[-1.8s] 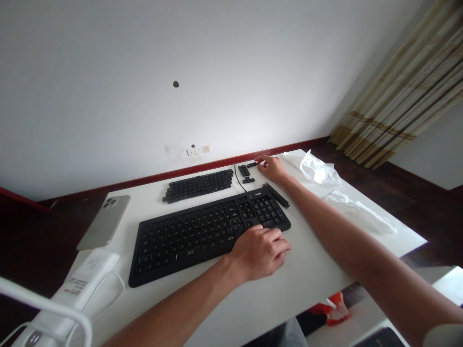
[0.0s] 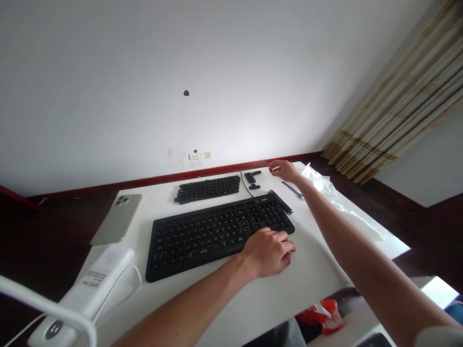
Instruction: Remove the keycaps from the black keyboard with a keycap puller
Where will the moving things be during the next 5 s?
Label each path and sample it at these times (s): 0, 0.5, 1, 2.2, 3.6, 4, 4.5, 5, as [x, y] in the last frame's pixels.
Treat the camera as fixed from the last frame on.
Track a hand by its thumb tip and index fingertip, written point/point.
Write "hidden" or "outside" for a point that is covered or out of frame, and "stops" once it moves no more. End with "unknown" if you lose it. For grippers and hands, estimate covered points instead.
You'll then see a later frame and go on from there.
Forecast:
black keycap puller: [283, 203] [283, 203] [283, 203] [283, 203] [289, 180] [282, 179] [278, 185] [278, 185]
left hand: [291, 255]/[290, 254] [292, 255]/[290, 255] [293, 255]/[290, 254] [293, 255]/[290, 254] [290, 255]/[293, 255] [280, 236]/[272, 208] [279, 240]/[275, 217] [280, 240]/[276, 218]
right hand: [273, 173]/[268, 168] [269, 172]/[266, 169] [268, 173]/[264, 169] [266, 174]/[260, 170] [285, 179]/[280, 176] [278, 179]/[274, 176] [274, 185]/[272, 180] [274, 186]/[273, 182]

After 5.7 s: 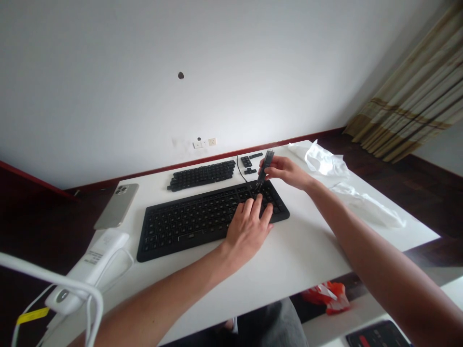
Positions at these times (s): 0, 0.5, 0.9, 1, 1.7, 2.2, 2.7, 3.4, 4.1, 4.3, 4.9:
black keycap puller: [265, 169] [260, 171] [261, 176] [263, 174] [273, 172] [264, 175] [273, 171] [274, 165] [274, 163] [275, 163] [270, 166]
right hand: [263, 171]/[260, 167] [259, 182]/[252, 182] [254, 189]/[252, 191] [256, 184]/[253, 192] [263, 186]/[256, 190] [255, 189]/[255, 194] [263, 184]/[258, 190] [263, 176]/[261, 182] [261, 173]/[261, 180] [262, 172]/[262, 178] [259, 178]/[260, 185]

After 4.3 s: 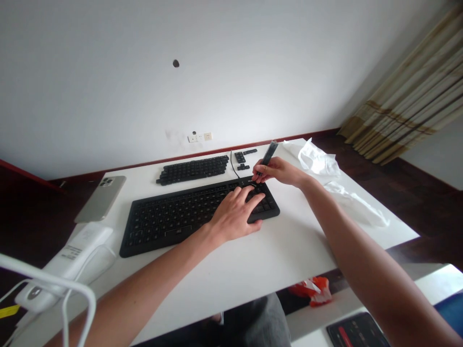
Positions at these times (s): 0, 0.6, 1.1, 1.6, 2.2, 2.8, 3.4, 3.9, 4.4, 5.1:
black keycap puller: [267, 159] [262, 162] [264, 165] [269, 165] [268, 166] [271, 159] [272, 155] [271, 160] [278, 158] [273, 161]
left hand: [259, 219]/[263, 195] [260, 219]/[267, 197] [262, 219]/[265, 199] [261, 220]/[265, 200] [262, 220]/[266, 200] [262, 220]/[266, 200] [260, 219]/[264, 198] [259, 219]/[265, 198] [268, 218]/[270, 193] [268, 217]/[275, 199]
right hand: [254, 168]/[254, 174] [251, 174]/[251, 181] [253, 181]/[252, 185] [259, 179]/[254, 183] [258, 182]/[254, 185] [259, 170]/[256, 175] [257, 165]/[256, 171] [260, 173]/[258, 178] [262, 170]/[261, 172] [260, 175]/[259, 177]

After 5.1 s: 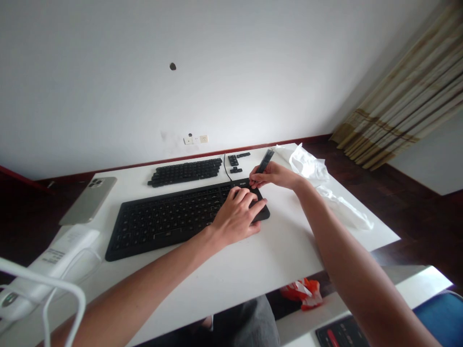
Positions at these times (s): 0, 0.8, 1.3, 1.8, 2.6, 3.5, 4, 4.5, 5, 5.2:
black keycap puller: [263, 165] [261, 171] [266, 169] [269, 165] [267, 192] stops
black keycap: hidden hidden hidden hidden [237, 186] [255, 163] [241, 160] stops
left hand: [259, 220]/[265, 203] [258, 222]/[264, 206] [258, 222]/[264, 204] [260, 213]/[260, 192] [225, 191]/[234, 178] stops
right hand: [251, 179]/[250, 180] [251, 188]/[248, 189] [258, 185]/[253, 186] [260, 176]/[266, 171] [239, 188]/[236, 190] [255, 163]/[253, 163] [244, 162]/[242, 162] [242, 160]/[239, 160] [243, 159]/[242, 158] [246, 170]/[246, 169]

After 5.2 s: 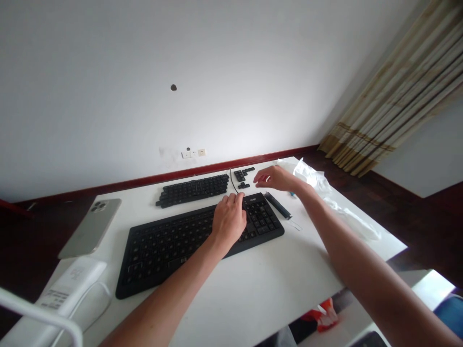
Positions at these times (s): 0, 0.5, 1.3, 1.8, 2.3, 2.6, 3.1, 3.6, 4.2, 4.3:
black keycap: hidden [259, 212] [260, 178] [259, 178] [259, 178] [259, 177] [252, 174] [251, 174] stops
right hand: [256, 185]/[255, 185] [261, 220]/[258, 215] [261, 178]/[261, 179] [259, 178]/[259, 179] [262, 173]/[260, 174] [262, 180]/[259, 178] [258, 177]/[254, 174] stops

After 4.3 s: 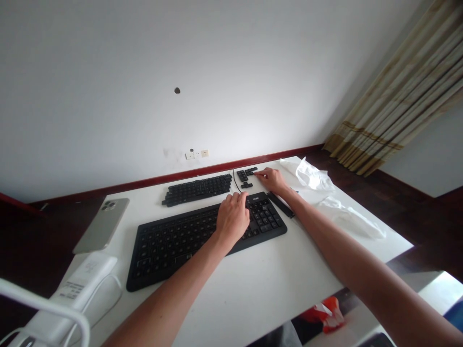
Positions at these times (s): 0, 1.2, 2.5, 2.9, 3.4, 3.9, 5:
black keycap: hidden [263, 208] [259, 177] [257, 174] [254, 172] stops
right hand: [259, 174]/[254, 173] [265, 211]/[263, 209] [263, 169]/[261, 180] [261, 170]/[258, 177] [261, 171]/[258, 177] [260, 171]/[260, 176] [253, 175]/[248, 173]

